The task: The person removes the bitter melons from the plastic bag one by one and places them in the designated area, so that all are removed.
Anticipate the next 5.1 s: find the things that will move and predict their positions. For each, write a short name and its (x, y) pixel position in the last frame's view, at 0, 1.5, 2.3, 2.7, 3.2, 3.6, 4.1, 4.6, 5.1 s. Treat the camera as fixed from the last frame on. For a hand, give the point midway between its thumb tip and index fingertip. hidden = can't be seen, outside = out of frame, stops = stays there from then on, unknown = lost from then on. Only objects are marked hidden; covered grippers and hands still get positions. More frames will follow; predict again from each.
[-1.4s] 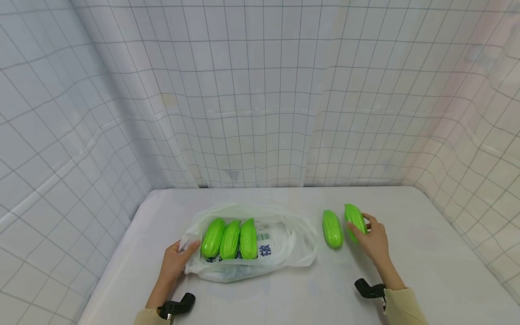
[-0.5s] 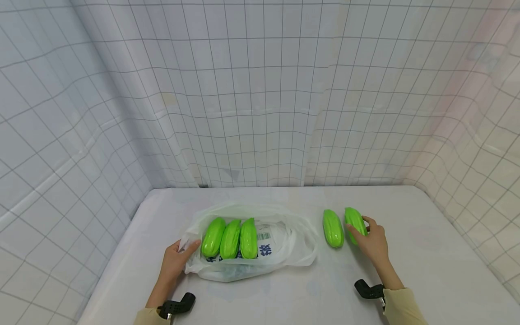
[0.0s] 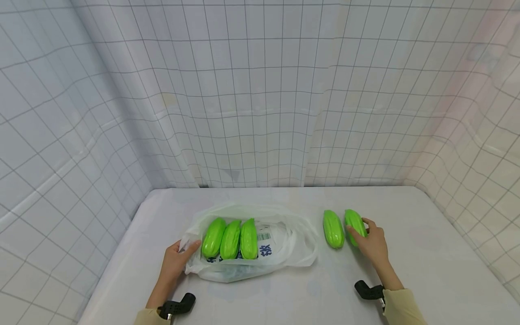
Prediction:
right hand: (348, 224) (346, 225) (346, 226) (345, 226) (346, 224) (345, 223) (345, 217) (338, 213) (329, 212)

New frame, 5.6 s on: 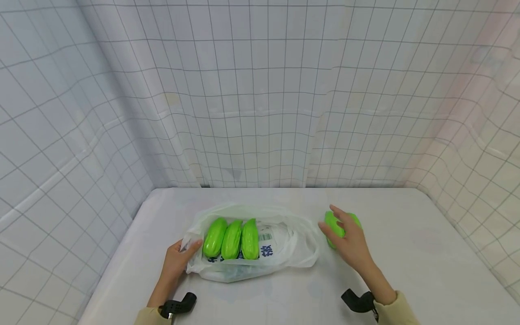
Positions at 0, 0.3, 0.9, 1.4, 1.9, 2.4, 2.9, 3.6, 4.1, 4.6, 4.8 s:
right hand: (317, 216) (308, 219) (289, 220) (279, 218) (273, 221) (265, 227) (257, 228) (253, 228) (250, 230) stops

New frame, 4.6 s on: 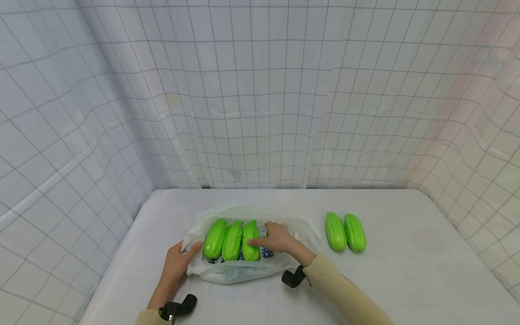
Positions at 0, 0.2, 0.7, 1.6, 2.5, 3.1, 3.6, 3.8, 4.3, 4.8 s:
right hand: (249, 233) (249, 233) (246, 234) (238, 243) (237, 242) (241, 237) (242, 236) stops

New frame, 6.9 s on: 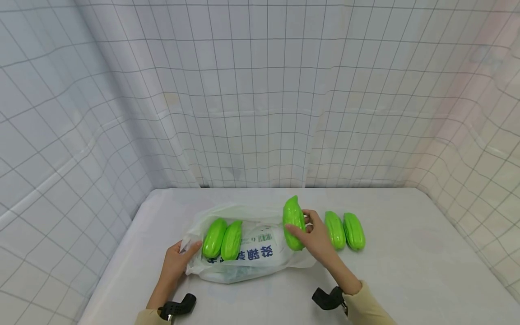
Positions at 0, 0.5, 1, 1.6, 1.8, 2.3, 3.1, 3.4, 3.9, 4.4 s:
green bitter melon: (294, 224) (312, 218) (330, 214) (345, 210) (350, 210) (359, 210) (369, 217) (371, 219) (371, 222) (371, 224)
right hand: (285, 218) (303, 212) (321, 206) (336, 204) (341, 205) (353, 208) (365, 215) (367, 217) (367, 219) (366, 221)

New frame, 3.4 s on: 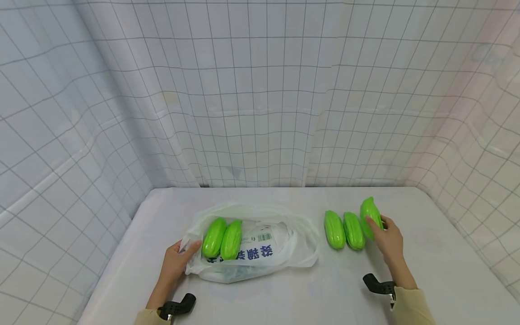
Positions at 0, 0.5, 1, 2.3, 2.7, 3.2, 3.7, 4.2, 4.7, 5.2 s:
right hand: (367, 216) (367, 219) (366, 221) (363, 222) (363, 223) (363, 223) (366, 219) (361, 205) (343, 202) (323, 206)

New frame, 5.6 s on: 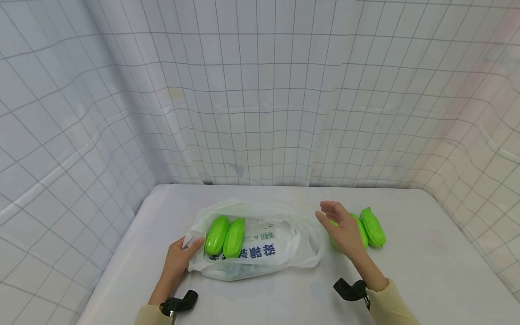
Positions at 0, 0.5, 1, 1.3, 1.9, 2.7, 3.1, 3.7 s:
right hand: (311, 209) (292, 209) (276, 213) (265, 217) (253, 226) (243, 230) (238, 228) (231, 233)

